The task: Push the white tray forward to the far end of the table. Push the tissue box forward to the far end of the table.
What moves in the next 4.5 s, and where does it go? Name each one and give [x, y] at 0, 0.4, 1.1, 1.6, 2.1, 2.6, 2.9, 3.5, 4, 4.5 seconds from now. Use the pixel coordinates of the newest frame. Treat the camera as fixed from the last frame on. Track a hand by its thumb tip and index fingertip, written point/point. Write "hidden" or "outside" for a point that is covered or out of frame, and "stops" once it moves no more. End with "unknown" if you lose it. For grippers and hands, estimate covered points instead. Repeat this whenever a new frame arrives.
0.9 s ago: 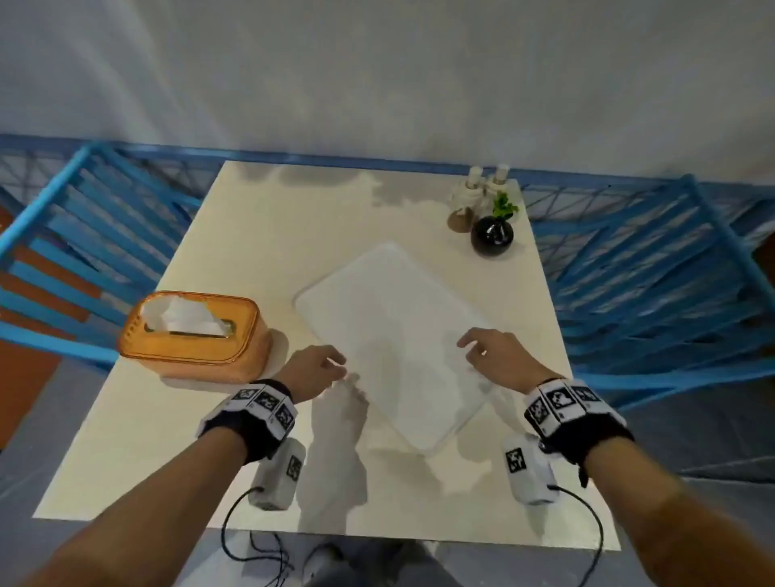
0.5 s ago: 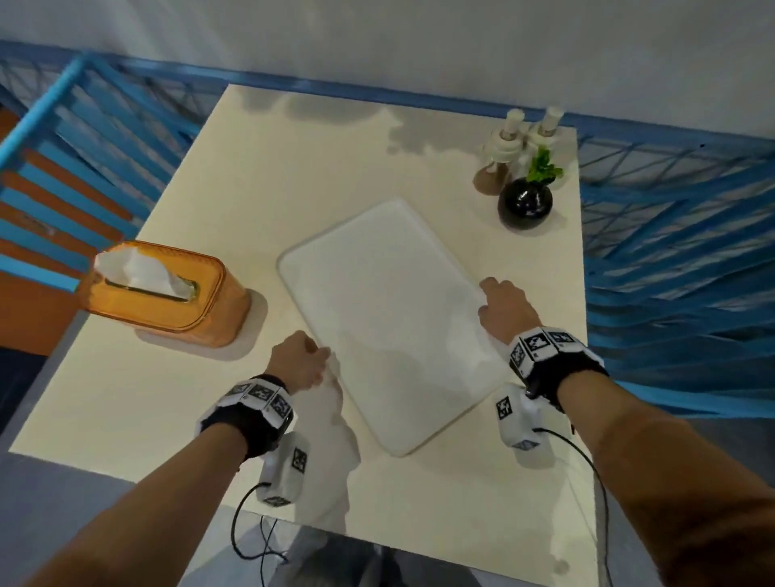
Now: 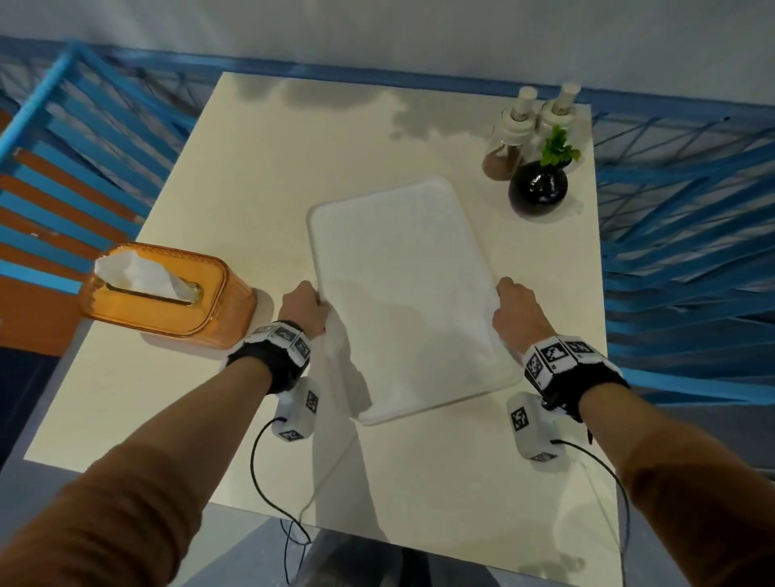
white tray: [409, 298] [406, 300] [398, 216] [403, 171] [405, 162] stops
orange tissue box: [166, 297] [166, 297] [166, 297] [166, 297] [166, 297] [166, 297] [166, 297] [166, 297] [166, 297] [200, 277]
left hand: [325, 301]/[320, 305] [323, 351]/[323, 320] [314, 235]/[315, 233] [324, 187]/[324, 187] [325, 178]/[326, 177] [323, 179]/[325, 179] [331, 174]/[322, 162] [227, 180]/[237, 167] [42, 255]/[51, 245] [100, 259]/[127, 262]
right hand: [508, 311]/[502, 298] [501, 332]/[497, 320] [477, 265]/[474, 242] [475, 218]/[474, 216] [475, 209]/[478, 207] [474, 209]/[477, 207] [474, 199]/[479, 191] [372, 248]/[358, 251] [212, 290]/[222, 264] [205, 276]/[222, 259]

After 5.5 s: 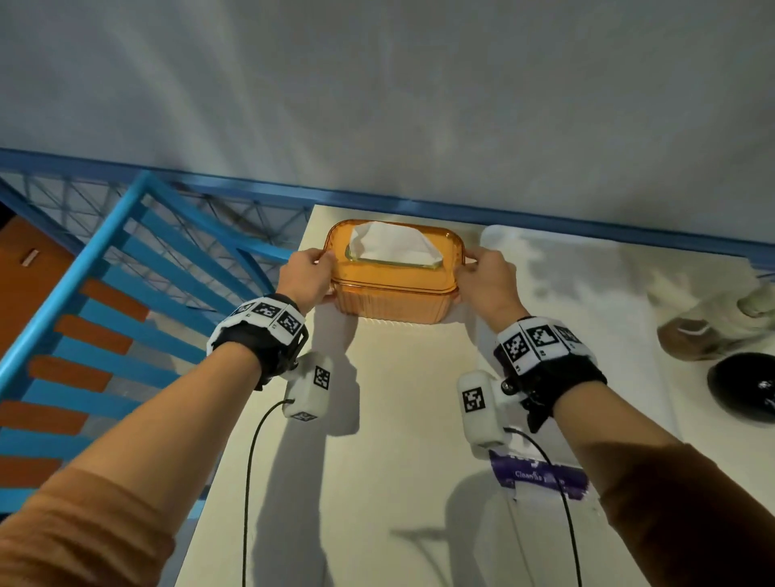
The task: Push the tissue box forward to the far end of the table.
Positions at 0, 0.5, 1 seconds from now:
orange tissue box: [395, 270] [402, 228] [404, 222]
left hand: [331, 251]/[332, 255] [347, 209]/[345, 218] [349, 198]/[348, 214]
right hand: [461, 264]/[452, 260] [467, 222]/[457, 226] [467, 217]/[468, 216]

